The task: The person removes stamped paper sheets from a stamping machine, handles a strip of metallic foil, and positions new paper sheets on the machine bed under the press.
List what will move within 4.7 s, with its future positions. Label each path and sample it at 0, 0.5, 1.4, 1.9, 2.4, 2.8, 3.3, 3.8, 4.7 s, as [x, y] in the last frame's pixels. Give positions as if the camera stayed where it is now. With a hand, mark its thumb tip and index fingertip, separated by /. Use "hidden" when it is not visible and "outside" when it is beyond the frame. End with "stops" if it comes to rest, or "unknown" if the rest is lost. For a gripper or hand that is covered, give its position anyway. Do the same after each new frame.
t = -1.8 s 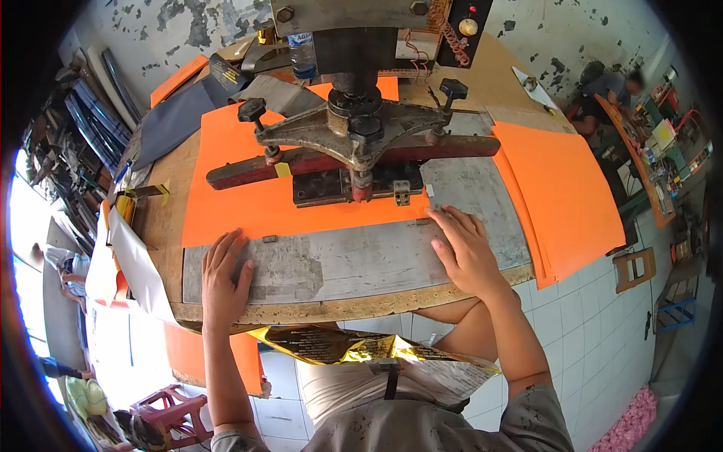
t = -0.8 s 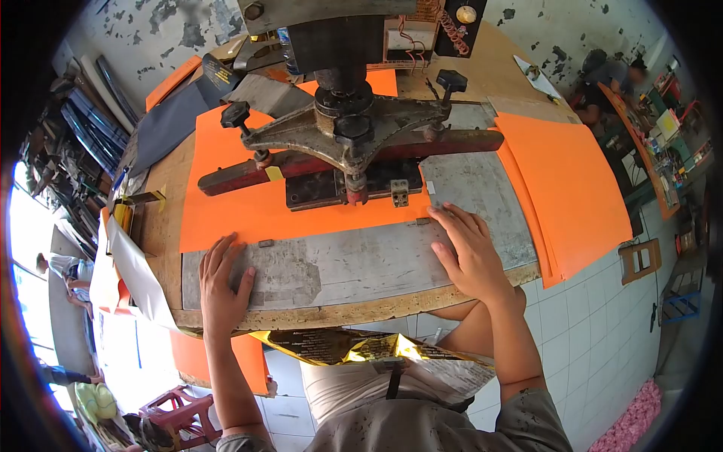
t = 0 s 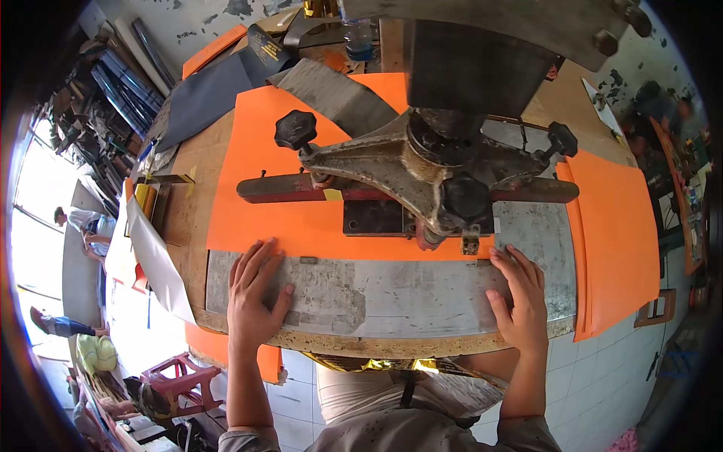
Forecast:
gold metallic foil strip: [350, 364] [350, 364] [350, 364] [350, 364] [350, 364] [350, 364] [350, 364] [350, 364] [332, 352]
left hand: [285, 288]/[279, 256] [282, 290]/[279, 259] [286, 341]/[283, 348] [420, 440]/[429, 409] [422, 440]/[428, 411] [410, 418]/[381, 416] [394, 409]/[457, 388] [388, 406]/[451, 393] [256, 337]/[260, 333]
right hand: [492, 291]/[497, 259] [491, 294]/[497, 265] [516, 314]/[512, 306] [413, 413]/[393, 391] [435, 416]/[392, 393] outside/[398, 413] [416, 449]/[417, 445] [408, 437]/[404, 435] [370, 340]/[371, 343]

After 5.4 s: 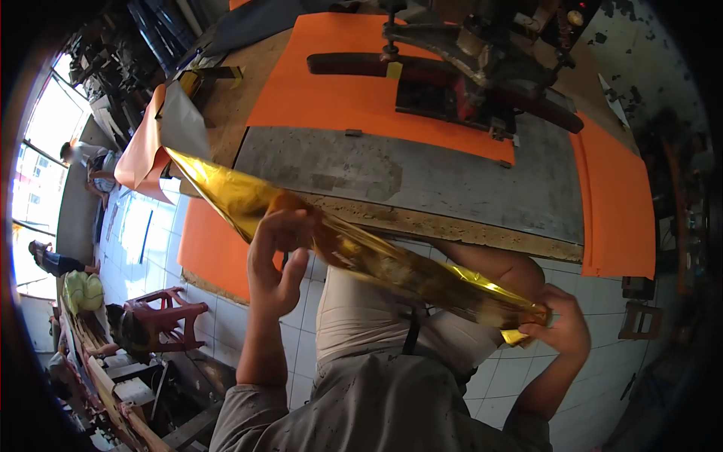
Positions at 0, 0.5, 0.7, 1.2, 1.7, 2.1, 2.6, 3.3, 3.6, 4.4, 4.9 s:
gold metallic foil strip: [361, 253] [411, 203] [421, 201] [426, 184] [425, 175] [422, 162] [416, 138] [416, 133] [411, 137] [409, 137] [405, 137]
left hand: [307, 246]/[297, 214] [307, 166]/[307, 135] [300, 156]/[298, 125] [296, 150]/[297, 111] [295, 151]/[294, 112] [288, 138]/[282, 111] [280, 123]/[274, 102] [280, 108]/[277, 90] unknown
right hand: [521, 331]/[531, 311] [566, 293]/[571, 284] [584, 278]/[585, 283] [601, 251]/[598, 260] [600, 222]/[600, 230] [584, 179]/[588, 183] [567, 152]/[572, 155] stops

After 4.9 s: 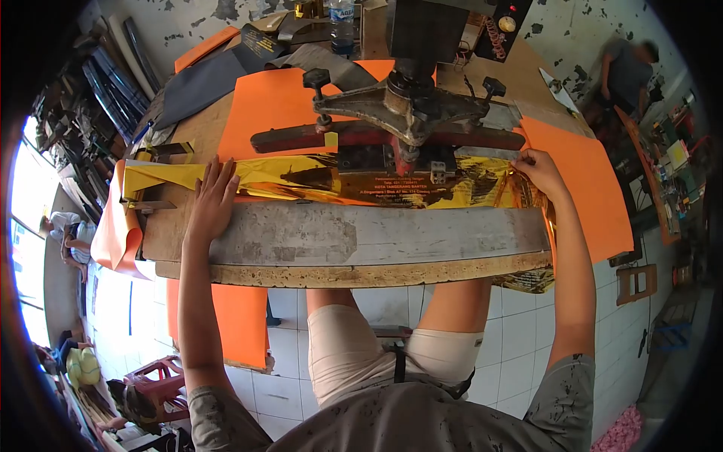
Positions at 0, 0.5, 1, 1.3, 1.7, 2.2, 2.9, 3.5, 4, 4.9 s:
gold metallic foil strip: [356, 186] [358, 187] [359, 187] [358, 189] [359, 190] [365, 190] [365, 190] [365, 190] [361, 190] [360, 291]
right hand: [513, 163]/[519, 166] [513, 162]/[519, 164] [514, 164]/[519, 167] [514, 165]/[519, 167] [514, 167]/[519, 168] [539, 161]/[547, 153] [476, 237]/[478, 218] [471, 242]/[471, 218] [467, 238]/[469, 211] [467, 362]/[475, 334]

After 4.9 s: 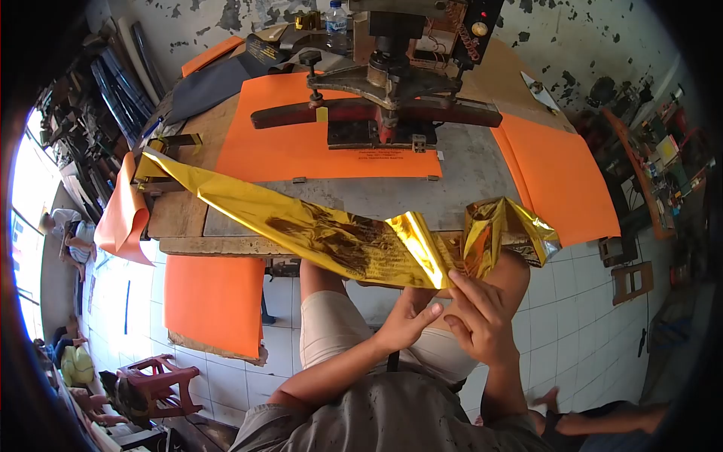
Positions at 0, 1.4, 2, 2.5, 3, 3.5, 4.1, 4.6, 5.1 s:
gold metallic foil strip: [345, 243] [349, 250] [345, 252] [264, 325] [257, 362] [252, 349] [310, 304] stops
orange paper sheet: [313, 136] [313, 136] [313, 136] [313, 136] [313, 136] [313, 136] [312, 135] [312, 134] [328, 194]
left hand: [439, 306]/[438, 269] [443, 311]/[450, 303] [413, 316]/[414, 294] [199, 321]/[204, 304] [180, 314]/[183, 316] [166, 288]/[148, 278] [234, 170]/[216, 165] [227, 157]/[217, 146] [199, 237]/[178, 223]
right hand: [448, 316]/[454, 286] [490, 274]/[500, 245] [480, 287]/[483, 285] [398, 341]/[394, 329] [450, 298]/[452, 280] [487, 243]/[489, 235] [431, 169]/[443, 170] [433, 159]/[438, 157] [458, 240]/[459, 236]

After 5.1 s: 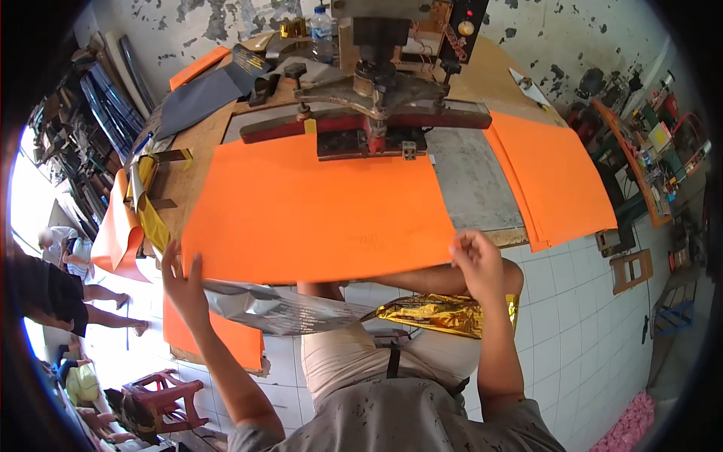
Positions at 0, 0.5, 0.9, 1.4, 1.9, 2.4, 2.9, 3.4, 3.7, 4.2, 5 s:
orange paper sheet: [319, 209] [331, 221] [334, 219] [337, 216] [334, 218] [325, 221] [321, 221] [320, 223] [332, 254] [515, 237] [553, 175]
left hand: [194, 255]/[173, 242] [246, 307]/[237, 291] [371, 294]/[375, 285] [379, 284]/[383, 273] [375, 289]/[384, 278] [373, 294]/[384, 283] [314, 302]/[324, 291] [178, 293]/[186, 274] [187, 329]/[186, 304] [457, 296]/[454, 270] [256, 339]/[249, 337]
right hand: [452, 246]/[453, 242] [449, 285]/[452, 276] [447, 287]/[450, 281] [446, 287]/[448, 282] [396, 302]/[398, 269] [418, 287]/[422, 259] [460, 270]/[457, 268] [454, 229]/[448, 226] [464, 267]/[458, 251] [626, 227]/[617, 207] [560, 192]/[570, 181]

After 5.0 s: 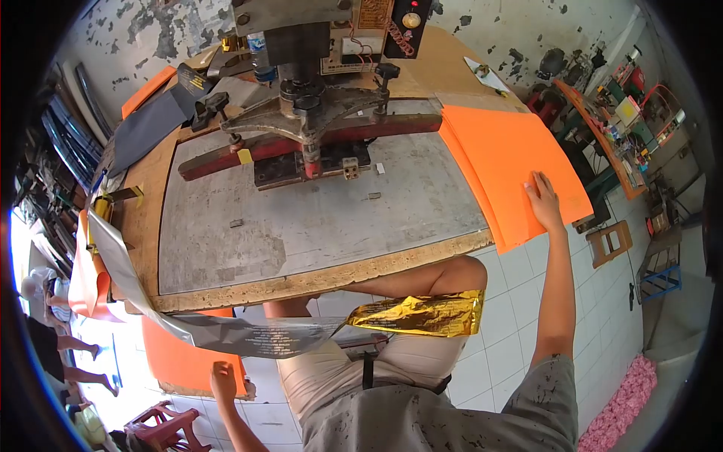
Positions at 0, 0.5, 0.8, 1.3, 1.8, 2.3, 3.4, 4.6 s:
orange paper sheet: [192, 362] [188, 359] [188, 361] [198, 354] [144, 425] [202, 387] [273, 230] [244, 186]
left hand: [234, 367]/[227, 365] [234, 351]/[220, 345] [222, 354]/[222, 357] [193, 361]/[202, 360] [207, 414]/[189, 408] [178, 411]/[169, 404] [171, 230]/[169, 216] [170, 169]/[163, 171]
right hand: [526, 185]/[536, 171] [494, 224]/[507, 196] [426, 268]/[436, 238] [417, 285]/[423, 255] [221, 443]/[182, 394] [280, 389]/[250, 357] [393, 162]/[384, 147] [374, 121]/[373, 107]

